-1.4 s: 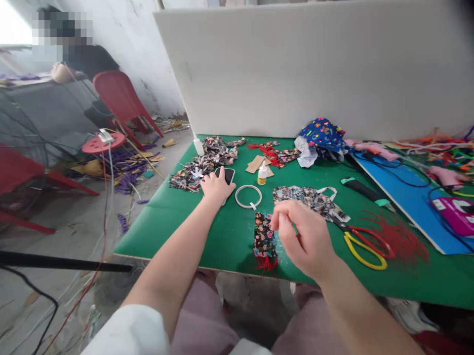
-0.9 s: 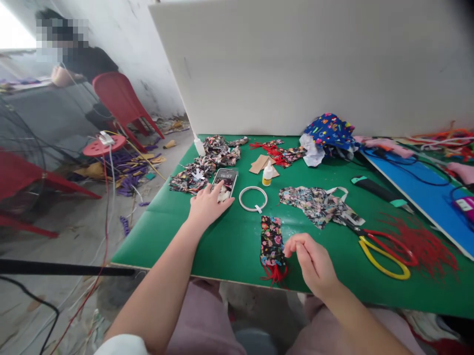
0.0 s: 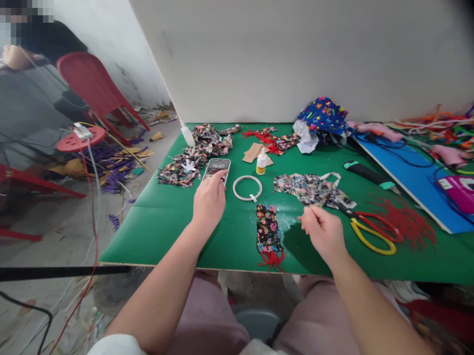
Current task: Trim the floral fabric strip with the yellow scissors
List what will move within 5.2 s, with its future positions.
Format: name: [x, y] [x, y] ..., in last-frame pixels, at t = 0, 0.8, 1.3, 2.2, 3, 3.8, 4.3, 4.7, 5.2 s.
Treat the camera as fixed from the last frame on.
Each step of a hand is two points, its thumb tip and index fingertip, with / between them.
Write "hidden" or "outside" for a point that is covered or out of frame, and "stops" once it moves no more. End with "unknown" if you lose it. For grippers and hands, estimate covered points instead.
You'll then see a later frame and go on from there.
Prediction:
black floral fabric strip with red tassel: [268, 230] [275, 229] [273, 226] [268, 248] [265, 242] [270, 243] [277, 247] [275, 232] [263, 219]
left hand: [223, 183]/[228, 172] [295, 272]/[279, 220] [292, 270]/[278, 227] [272, 277]/[276, 270] [266, 276]/[271, 268] [267, 290]/[251, 241] [261, 283]/[263, 260] [251, 275]/[247, 286] [245, 257]/[241, 222]
right hand: [304, 211]/[308, 231] [304, 211]/[292, 210] [307, 202]/[297, 197] [274, 268]/[260, 224] [276, 222]/[269, 215] [280, 217]/[276, 214] [287, 218]/[280, 222] [296, 218]/[292, 220] [287, 222]/[282, 223]

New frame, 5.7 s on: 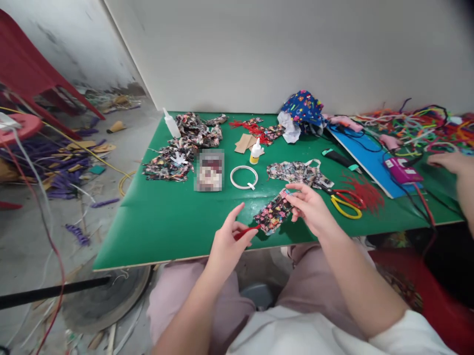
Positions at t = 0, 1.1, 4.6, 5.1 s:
black floral fabric strip with red tassel: [273, 213] [273, 223] [266, 224] [265, 224]
left hand: [254, 227]/[243, 204] [269, 231]/[272, 222] unknown
right hand: [285, 195]/[285, 187] [281, 229]/[272, 220] [283, 225]/[272, 220] [283, 225]/[274, 222]

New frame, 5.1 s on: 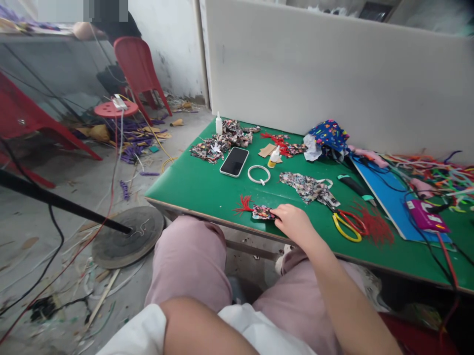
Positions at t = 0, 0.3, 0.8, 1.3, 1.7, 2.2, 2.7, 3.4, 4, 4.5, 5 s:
black floral fabric strip with red tassel: [264, 213] [265, 209] [284, 179] [291, 180] [291, 167] [287, 166] [290, 171] [293, 200] [282, 177] [285, 175] [288, 172]
right hand: [279, 218]/[271, 215] [279, 213]/[272, 213] [290, 180]/[282, 169] [301, 171]/[307, 147] [299, 168]/[317, 139] [301, 168]/[327, 137] [304, 165]/[314, 144] [305, 191]/[308, 198] [286, 172]/[295, 150] [290, 172]/[300, 147] [294, 169]/[305, 145]

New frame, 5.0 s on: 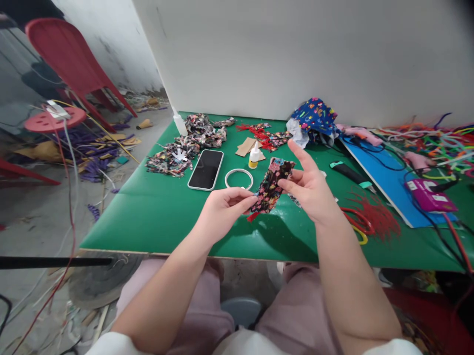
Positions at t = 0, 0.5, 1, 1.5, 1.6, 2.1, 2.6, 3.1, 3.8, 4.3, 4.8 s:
black floral fabric strip with red tassel: [272, 185] [265, 190] [255, 176] [238, 189] [237, 184] [226, 174] [221, 173] [189, 156] [207, 150] [203, 153] [207, 155]
scissors with yellow and red handles: [357, 223] [357, 223] [357, 223] [357, 223] [357, 223] [343, 221] [372, 240] [263, 193] [254, 189] [250, 195] [250, 199]
left hand: [259, 199]/[257, 200] [256, 192]/[254, 199] [252, 188]/[248, 189] [255, 199]/[252, 192] [251, 197]/[245, 190] [239, 184]/[231, 170] [236, 183]/[232, 177] [197, 155]/[194, 152] [212, 153]/[206, 141] [211, 158]/[203, 142] [216, 161]/[211, 148]
right hand: [278, 181]/[288, 142] [271, 186]/[280, 145] [263, 195]/[279, 147] [267, 197]/[263, 156] [266, 200]/[270, 152] [355, 230]/[351, 221] [360, 239]/[368, 239] [247, 211]/[247, 192] [260, 199]/[243, 201] [257, 212]/[240, 203] [255, 207]/[235, 202]

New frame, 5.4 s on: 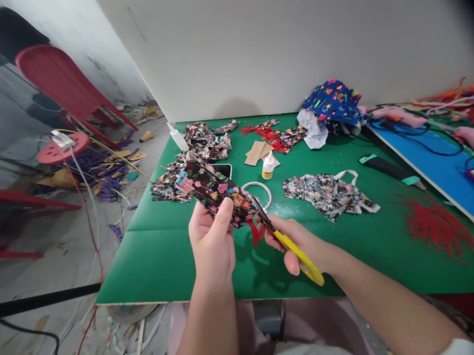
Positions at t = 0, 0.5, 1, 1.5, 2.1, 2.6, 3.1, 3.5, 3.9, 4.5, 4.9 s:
right hand: [288, 265]/[267, 241] [281, 254]/[265, 242] [268, 253]/[265, 244] [266, 247]/[270, 244] [267, 250]/[267, 246] [269, 262]/[266, 247] [268, 258]/[271, 251] [265, 254]/[272, 251] [263, 254]/[279, 250] [266, 250]/[268, 249] [291, 268]/[267, 250]

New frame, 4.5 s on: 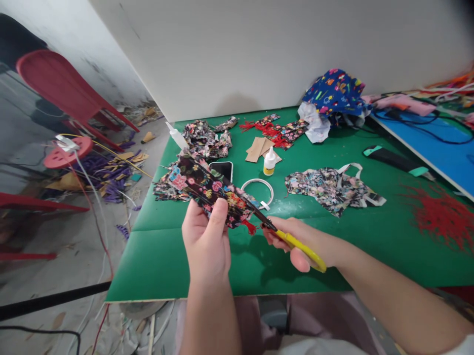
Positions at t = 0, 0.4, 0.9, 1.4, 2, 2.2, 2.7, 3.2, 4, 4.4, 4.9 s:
black floral fabric strip with red tassel: [210, 190] [215, 192] [219, 193] [218, 193] [219, 193] [219, 193] [224, 194] [224, 194] [178, 190] [198, 178] [202, 182]
scissors with yellow and red handles: [280, 234] [281, 235] [282, 235] [281, 234] [281, 236] [281, 235] [282, 236] [281, 236] [283, 220] [243, 181] hidden
left hand: [223, 197]/[218, 183] [229, 200]/[220, 184] [233, 201]/[224, 184] [232, 200]/[223, 184] [231, 201]/[223, 184] [232, 202]/[225, 187] [237, 204]/[226, 186] [237, 204]/[229, 187] [189, 186]/[183, 182] [203, 172]/[205, 171] [207, 173]/[211, 170]
right hand: [268, 247]/[271, 246] [294, 264]/[270, 246] [268, 248]/[277, 247] [269, 248]/[284, 247] [283, 266]/[278, 249] [294, 263]/[271, 246] [298, 264]/[269, 250] [269, 245]/[265, 246] [287, 231]/[272, 232] [228, 178]/[228, 181] unknown

